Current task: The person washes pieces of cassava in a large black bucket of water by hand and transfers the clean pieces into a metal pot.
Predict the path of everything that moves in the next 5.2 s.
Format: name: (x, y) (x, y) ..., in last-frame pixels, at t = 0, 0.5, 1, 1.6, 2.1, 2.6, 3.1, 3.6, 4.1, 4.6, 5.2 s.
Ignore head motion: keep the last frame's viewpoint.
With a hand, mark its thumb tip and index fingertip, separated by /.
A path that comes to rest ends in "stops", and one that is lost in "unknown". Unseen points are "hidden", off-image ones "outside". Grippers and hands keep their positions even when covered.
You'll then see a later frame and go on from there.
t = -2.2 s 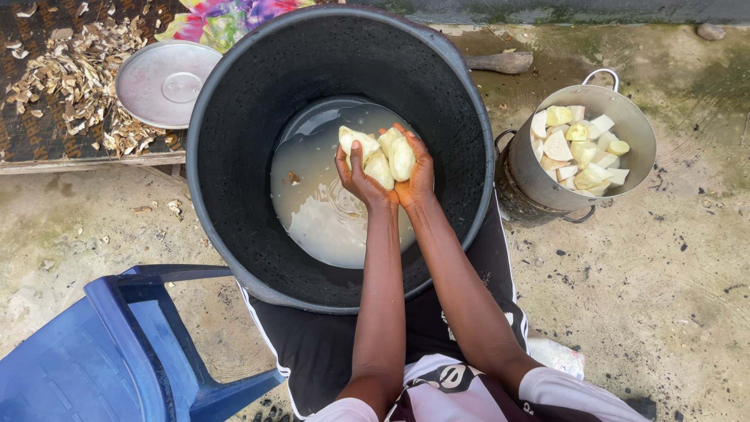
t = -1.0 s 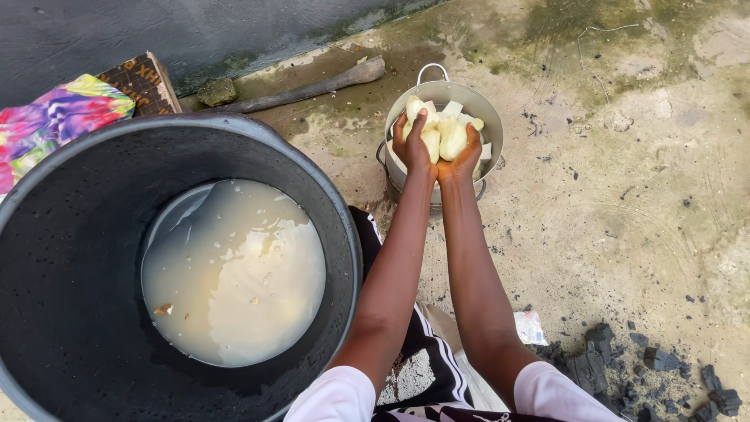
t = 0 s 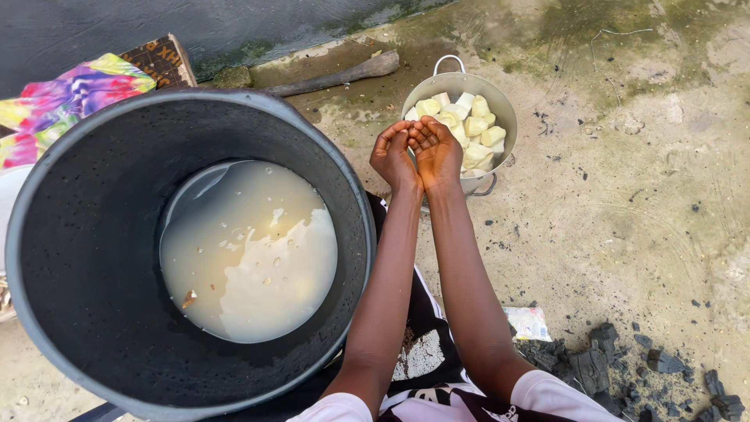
handful of peeled cassava pieces: hidden hidden hidden hidden (309, 280) (293, 283) (304, 279) (303, 285) (295, 281) (300, 274) (288, 277)
left hand: (404, 134)/(404, 126) (243, 223)/(240, 219) (280, 272)/(248, 270) (282, 274)/(283, 275) (286, 270)/(296, 262) (259, 269)/(262, 254) (279, 271)/(265, 274) (272, 261)/(276, 262) (273, 264)/(289, 260) (270, 256)/(289, 255) (261, 263)/(265, 257)
right hand: (436, 125)/(427, 121) (256, 206)/(249, 209) (282, 269)/(276, 240) (291, 244)/(315, 234) (293, 245)/(302, 241) (274, 245)/(271, 254) (284, 256)/(296, 241) (279, 257)/(291, 265) (277, 247)/(280, 265) (281, 240)/(290, 255) (266, 258)/(270, 263)

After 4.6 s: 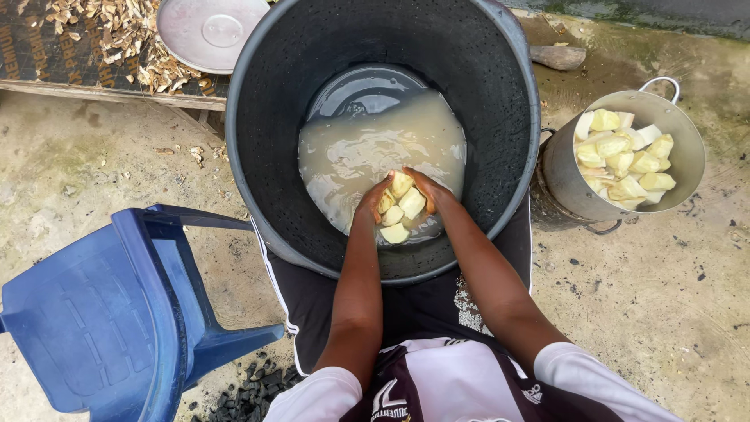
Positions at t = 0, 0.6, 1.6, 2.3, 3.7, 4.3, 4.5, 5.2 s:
handful of peeled cassava pieces: (401, 204) (396, 199) (401, 125) (405, 124) (409, 133) (467, 107) (532, 90) (659, 157)
left hand: (390, 173)/(397, 184) (383, 174)/(382, 172) (394, 101)/(383, 88) (400, 101)/(387, 89) (403, 108)/(390, 94) (467, 81)/(455, 65) (539, 60)/(527, 40) (683, 132)/(672, 127)
right hand: (404, 165)/(399, 184) (394, 171)/(387, 179) (413, 92)/(401, 90) (420, 93)/(406, 88) (421, 103)/(410, 98) (493, 75)/(477, 68) (574, 60)/(551, 51) (716, 143)/(692, 134)

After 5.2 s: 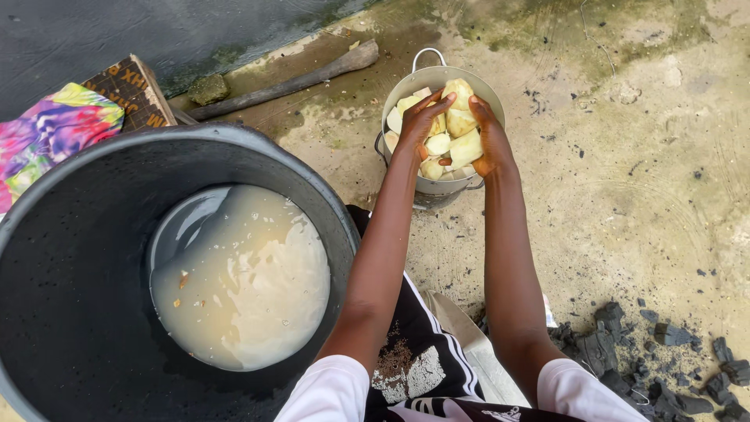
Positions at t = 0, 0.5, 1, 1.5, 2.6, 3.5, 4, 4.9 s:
handful of peeled cassava pieces: (452, 124) (442, 130) (436, 129) hidden hidden hidden hidden hidden
left hand: (454, 96)/(449, 89) (425, 108)/(426, 109) (417, 129)/(406, 131) (421, 149)/(424, 136) (414, 145)/(409, 116) (428, 155)/(426, 148) (441, 168)/(438, 156) (424, 156)/(426, 149)
right hand: (476, 99)/(460, 94) (454, 108)/(445, 112) (454, 131)/(464, 123) (442, 151)/(442, 148) (439, 141)/(438, 137) (434, 142)/(435, 135) (450, 129)/(457, 114) (440, 117)/(441, 112)

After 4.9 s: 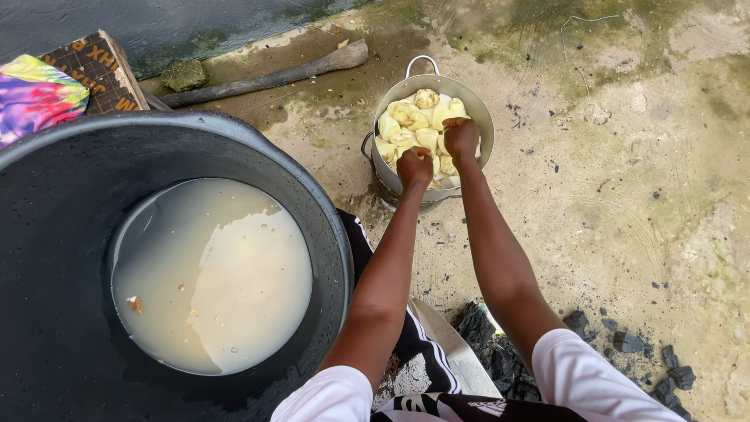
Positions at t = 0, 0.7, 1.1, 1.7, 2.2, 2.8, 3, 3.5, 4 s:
left hand: (426, 165)/(428, 158) (293, 165)/(297, 158) (230, 283)/(231, 280) (245, 305)/(238, 308) (258, 297)/(259, 301) (266, 276)/(268, 275) (236, 299)/(222, 293) (252, 297)/(245, 313) (244, 287)/(244, 279)
right hand: (444, 128)/(444, 123) (319, 151)/(311, 145) (239, 268)/(236, 267) (266, 281)/(259, 247) (258, 299)/(266, 281) (260, 272)/(282, 256) (275, 246)/(302, 232) (269, 262)/(287, 256) (255, 272)/(254, 280)

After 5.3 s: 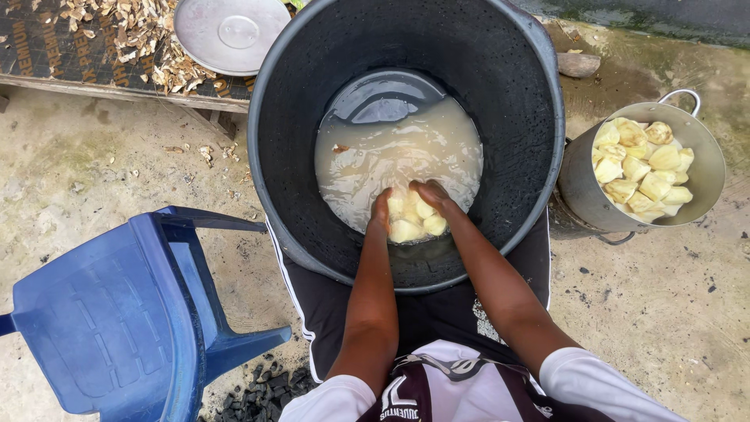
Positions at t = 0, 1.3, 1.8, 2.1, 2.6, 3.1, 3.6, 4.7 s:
handful of peeled cassava pieces: (411, 216) (410, 218) (407, 213) (409, 211) (408, 212) (405, 216) (406, 206) (416, 150)
left hand: (391, 183)/(401, 186) (391, 189)/(399, 192) (392, 181)/(396, 187) (402, 180)/(398, 186) (392, 178)/(395, 192) (376, 180)/(386, 186) (388, 171)/(389, 170) (398, 131)/(404, 123)
right hand: (411, 187)/(420, 191) (411, 181)/(408, 193) (413, 170)/(400, 182) (406, 172)/(396, 184) (401, 179)/(397, 189) (402, 172)/(399, 184) (403, 167)/(403, 168) (445, 118)/(411, 117)

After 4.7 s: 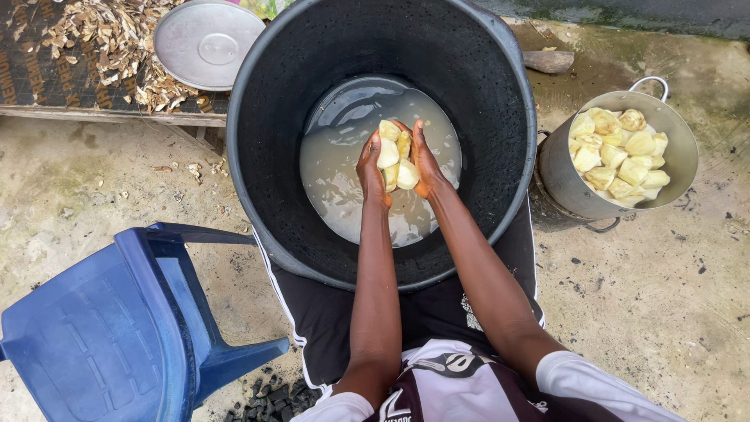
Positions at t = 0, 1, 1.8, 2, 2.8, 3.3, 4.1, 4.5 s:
handful of peeled cassava pieces: (396, 155) (406, 145) (414, 144) (416, 143) (433, 134) (429, 135) (456, 122) (575, 98)
left hand: (376, 137)/(382, 129) (380, 123)/(394, 116) (400, 130)/(401, 115) (400, 130)/(404, 113) (433, 137)/(427, 106) (434, 133)/(426, 113) (433, 94)/(448, 94) (568, 67)/(575, 62)
right hand: (421, 121)/(389, 123) (429, 116)/(404, 109) (440, 116)/(413, 109) (444, 116)/(417, 108) (466, 109)/(439, 98) (464, 111)/(439, 98) (494, 97)/(462, 79) (629, 83)/(599, 56)

